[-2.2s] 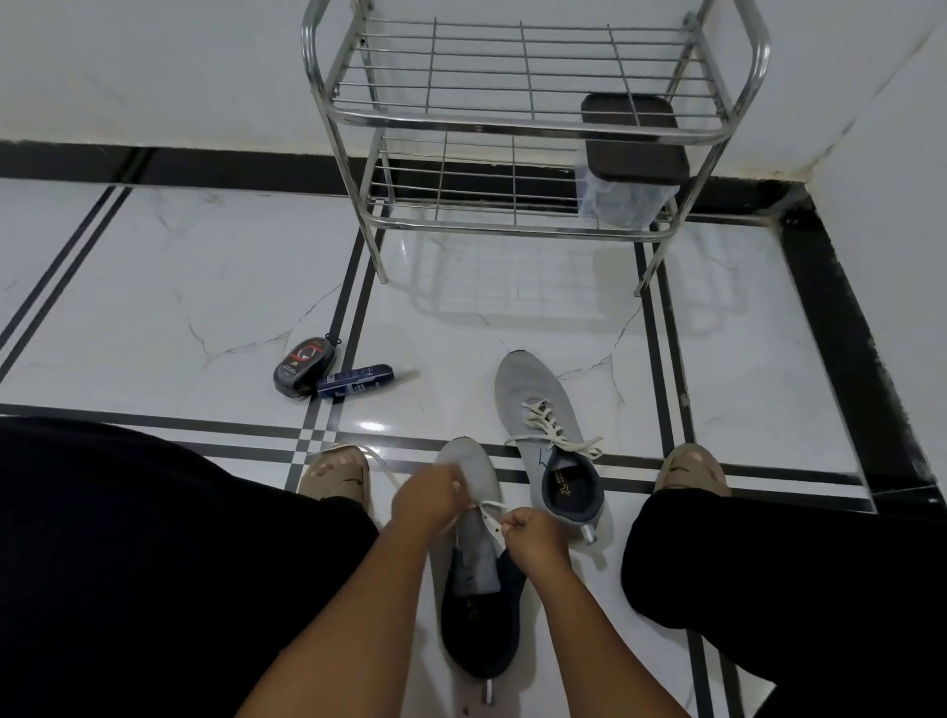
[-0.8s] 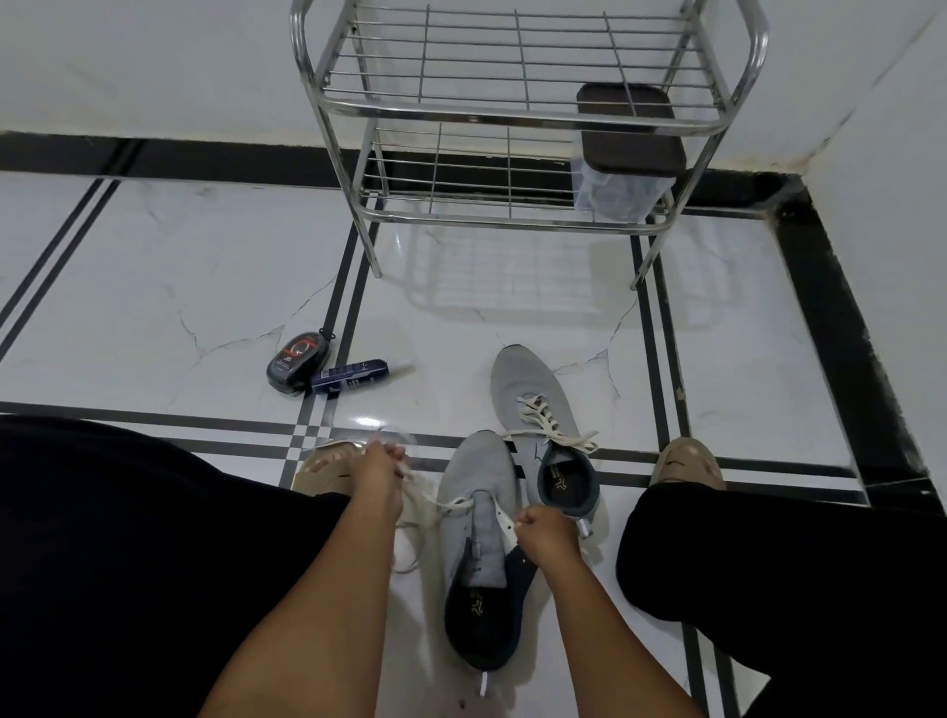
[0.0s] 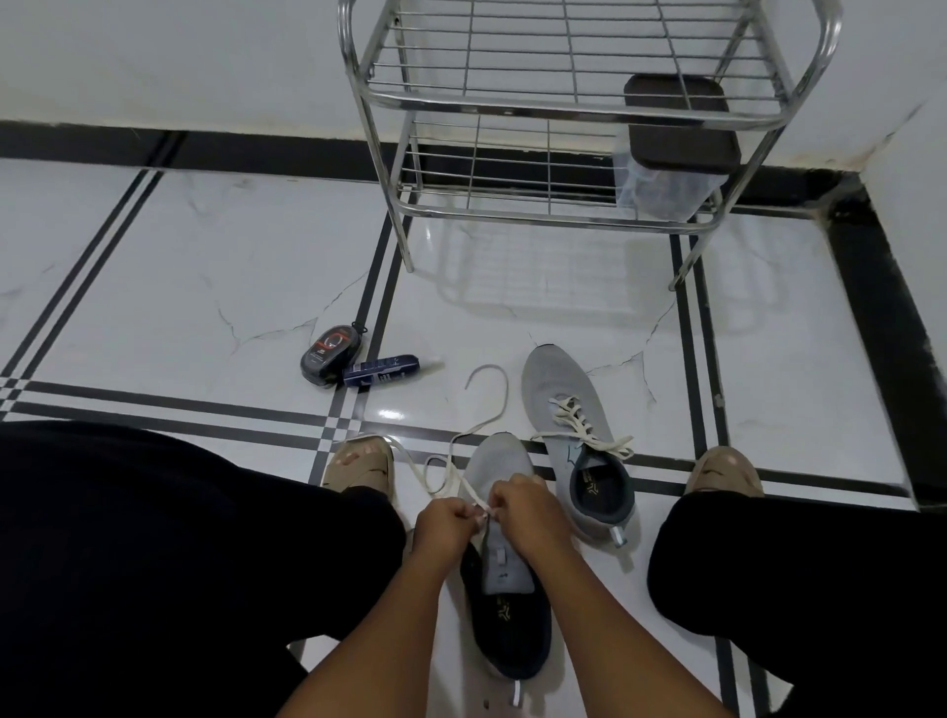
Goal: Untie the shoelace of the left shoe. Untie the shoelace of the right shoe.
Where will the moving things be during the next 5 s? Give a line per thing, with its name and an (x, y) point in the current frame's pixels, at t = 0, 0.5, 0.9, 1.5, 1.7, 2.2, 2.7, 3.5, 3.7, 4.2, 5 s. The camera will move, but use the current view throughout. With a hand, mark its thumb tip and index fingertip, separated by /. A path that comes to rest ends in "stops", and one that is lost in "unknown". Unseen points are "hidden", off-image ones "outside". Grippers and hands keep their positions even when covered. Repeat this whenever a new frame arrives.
white shoelace: (459, 471) (501, 462) (508, 461) (528, 422) (514, 439) (516, 433) (517, 451) (572, 434) (587, 421) (538, 367) (671, 433)
left hand: (483, 522)/(485, 523) (472, 519)/(472, 520) (477, 518)/(476, 521) (472, 520)/(474, 519) (475, 520)/(476, 520) (472, 513)/(474, 516) (461, 511)/(467, 512) (556, 400)/(550, 351) (570, 416)/(571, 431) (520, 289)/(541, 265) (530, 480)/(510, 478)
right hand: (501, 506)/(492, 505) (570, 426)/(565, 416) (511, 506)/(507, 504) (545, 404)/(549, 418) (501, 507)/(502, 503) (544, 443)/(540, 442) (511, 491)/(508, 506) (570, 398)/(565, 403) (601, 366)/(599, 367) (513, 403)/(489, 415) (722, 352)/(710, 355)

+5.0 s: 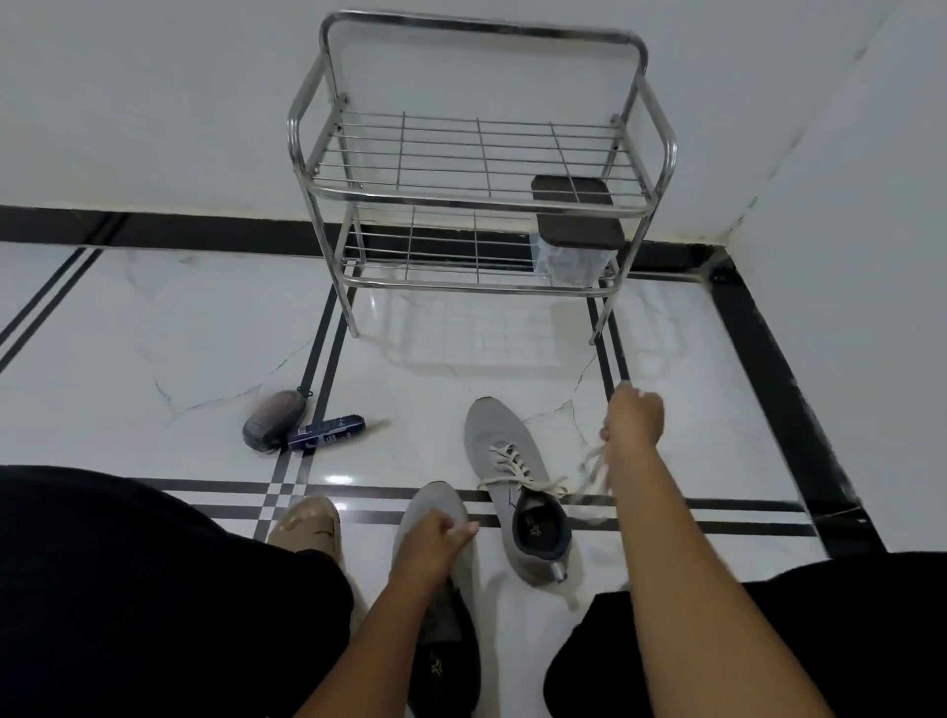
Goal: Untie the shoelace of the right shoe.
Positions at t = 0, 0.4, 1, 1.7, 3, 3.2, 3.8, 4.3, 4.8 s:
gray sneaker: (442, 600) (443, 595) (417, 534) (402, 538) stops
gray sneaker: (518, 487) (518, 487) (483, 529) (487, 544) (482, 548) stops
white shoelace: (592, 466) (645, 460) (627, 464) stops
white shoelace: (518, 474) (518, 474) (518, 474) (488, 508) (489, 533) (492, 519) (488, 524) (490, 523) (497, 517)
left hand: (474, 525)/(456, 526) (440, 599)/(406, 569) (391, 532)/(392, 534) (480, 546)/(465, 545) (461, 540)/(461, 526) (467, 542)/(463, 516) (479, 543)/(456, 547) (450, 541)/(452, 528) (476, 522)/(478, 527)
right hand: (627, 393)/(619, 397) (616, 468)/(625, 451) (512, 572)/(507, 552) (485, 526)/(487, 533) (504, 548)/(512, 558) (480, 555)/(487, 558) (492, 556)/(500, 569) (506, 578)/(503, 571) (503, 574)/(500, 565)

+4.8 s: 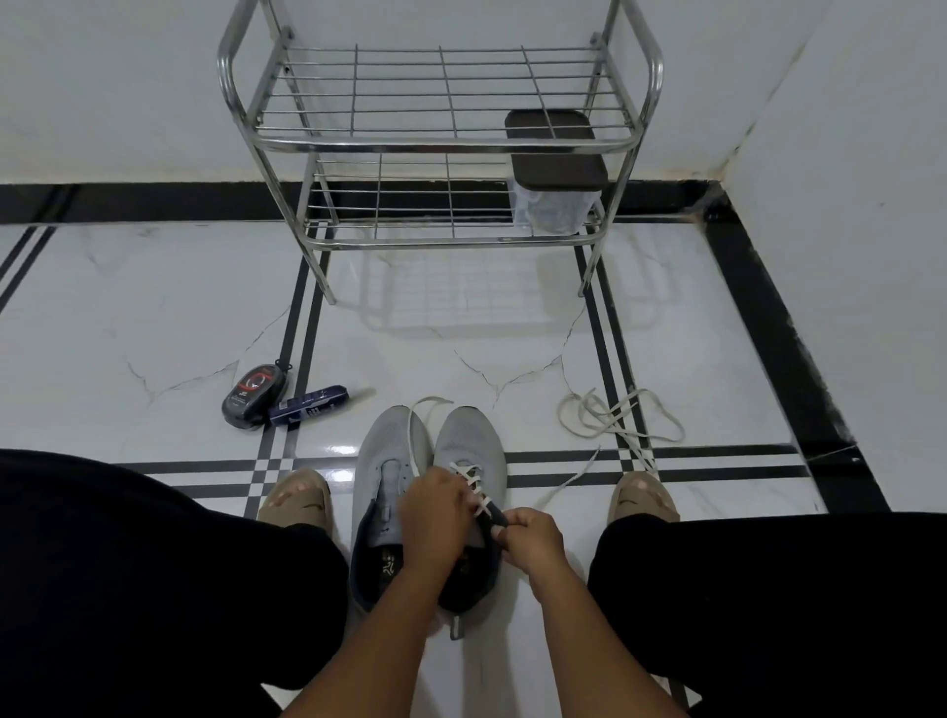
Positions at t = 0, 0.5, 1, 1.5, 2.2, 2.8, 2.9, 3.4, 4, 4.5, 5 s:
gray sneaker: (469, 511) (464, 511) (471, 510) (473, 513) (474, 514) (481, 521) (480, 521) (476, 523) (477, 528) (468, 535) (478, 520)
white shoelace: (471, 487) (463, 486) (447, 483) (459, 492) (476, 494) (484, 496) (485, 497) (478, 498) (479, 509) (473, 506) (482, 491)
left hand: (463, 486)/(466, 490) (481, 508)/(471, 508) (402, 428)/(403, 440) (466, 520)/(445, 516) (445, 519)/(447, 519) (448, 520)/(452, 524) (447, 520)/(448, 522) (439, 526)/(441, 529) (445, 523)/(434, 508) (478, 515)/(478, 520) (482, 504)/(476, 500)
right hand: (494, 534)/(490, 525) (489, 530)/(485, 521) (495, 529)/(495, 524) (498, 537)/(505, 532) (518, 464)/(499, 486) (518, 475)/(513, 473) (539, 451)/(527, 455) (523, 441)/(513, 445) (519, 520)/(515, 531) (493, 526)/(489, 535) (500, 516)/(496, 528)

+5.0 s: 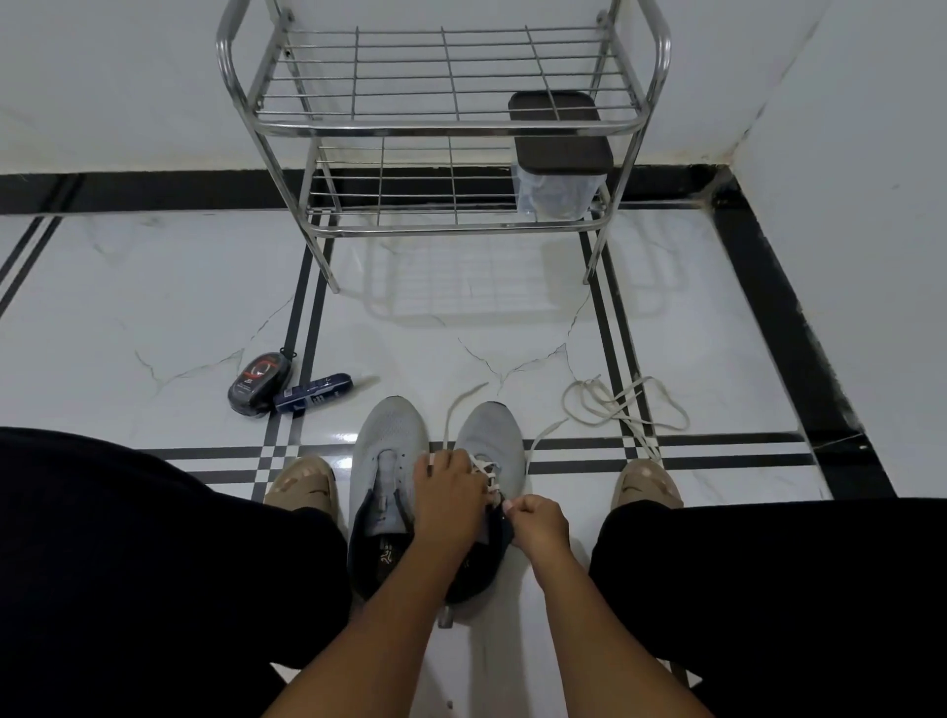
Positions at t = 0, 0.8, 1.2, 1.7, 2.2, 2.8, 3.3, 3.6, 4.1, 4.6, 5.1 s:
gray sneaker: (481, 506) (483, 512) (484, 513) (489, 512) (492, 521) (490, 521) (486, 523) (482, 530) (478, 530) (483, 524) (475, 527)
white shoelace: (485, 478) (487, 485) (472, 476) (471, 488) (470, 494) (478, 499) (490, 496) (483, 500) (490, 508) (480, 492) (483, 496)
left hand: (485, 491)/(479, 486) (480, 499)/(477, 504) (456, 451)/(427, 424) (460, 504)/(462, 509) (458, 514)/(462, 520) (457, 514)/(459, 520) (457, 517)/(450, 526) (457, 517)/(447, 505) (479, 503)/(477, 488) (450, 475)/(456, 488) (480, 510)/(480, 498)
right hand: (503, 502)/(499, 514) (510, 505)/(507, 520) (511, 506)/(514, 517) (489, 499)/(477, 488) (476, 494)/(485, 498) (491, 482)/(493, 484) (545, 433)/(556, 432) (506, 525)/(511, 528) (505, 522)/(500, 531) (520, 523)/(512, 523) (498, 523)/(507, 526)

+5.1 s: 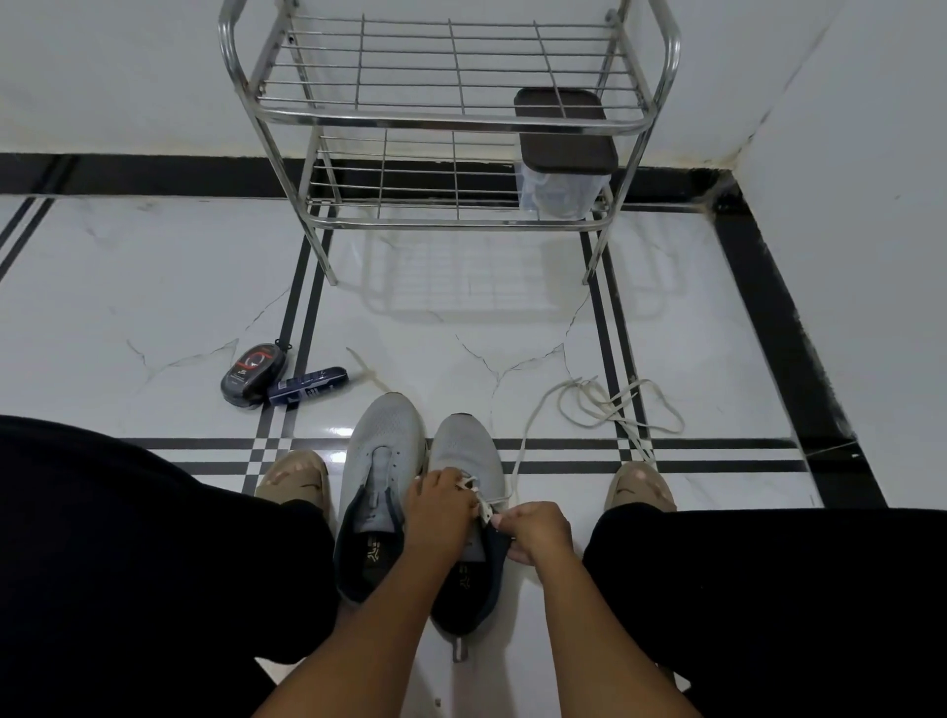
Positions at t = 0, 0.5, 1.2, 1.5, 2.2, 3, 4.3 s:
gray sneaker: (468, 526) (471, 525) (473, 529) (473, 529) (472, 533) (479, 541) (477, 547)
white shoelace: (476, 494) (475, 491) (459, 476) (463, 473) (456, 479) (493, 492) (486, 495)
left hand: (474, 509)/(474, 497) (476, 499)/(470, 484) (451, 453)/(427, 450) (451, 477)/(440, 463) (450, 509)/(452, 519) (451, 516)/(450, 522) (464, 515)/(469, 501)
right hand: (491, 522)/(500, 525) (507, 518)/(497, 513) (509, 531)/(501, 531) (502, 532)/(507, 528) (463, 513)/(465, 511) (557, 436)/(551, 442) (495, 533)/(494, 538)

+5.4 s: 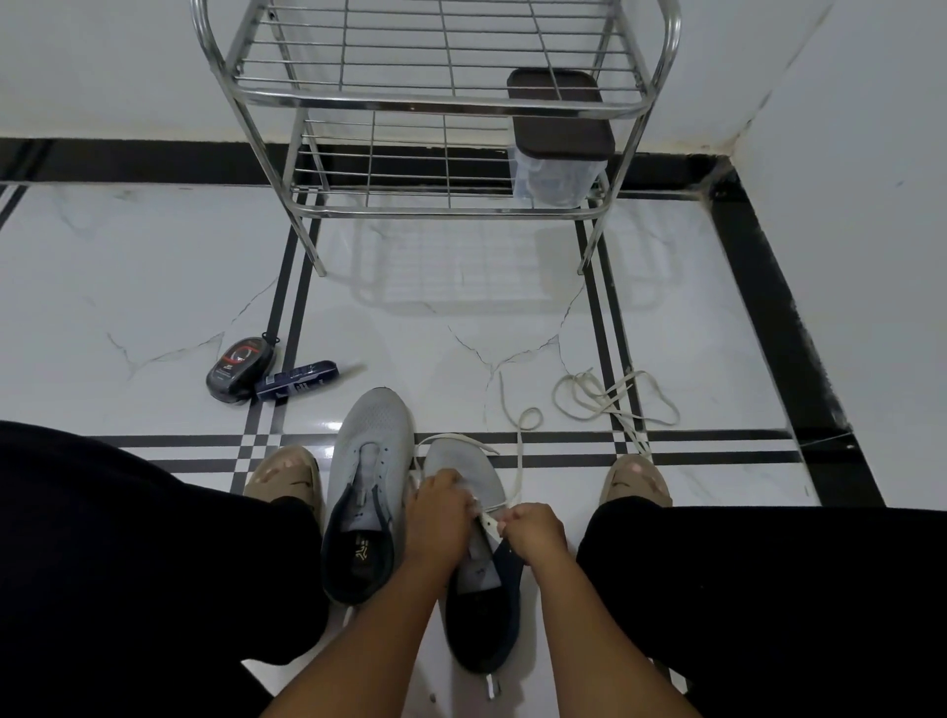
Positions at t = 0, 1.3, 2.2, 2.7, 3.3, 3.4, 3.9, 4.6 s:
white shoelace: (473, 466) (448, 473) (435, 464) (434, 458) (450, 481) (476, 486) (452, 486) (477, 489)
left hand: (469, 501)/(471, 499) (460, 503)/(456, 492) (470, 514)/(452, 513) (454, 514)/(457, 527) (451, 522)/(453, 528) (449, 523)/(453, 529) (451, 522)/(449, 529) (447, 519)/(444, 526)
right hand: (505, 525)/(497, 522) (499, 516)/(493, 516) (503, 536)/(512, 527) (466, 509)/(470, 508) (503, 484)/(495, 486) (559, 448)/(554, 438) (499, 487)/(492, 489) (524, 457)/(517, 462)

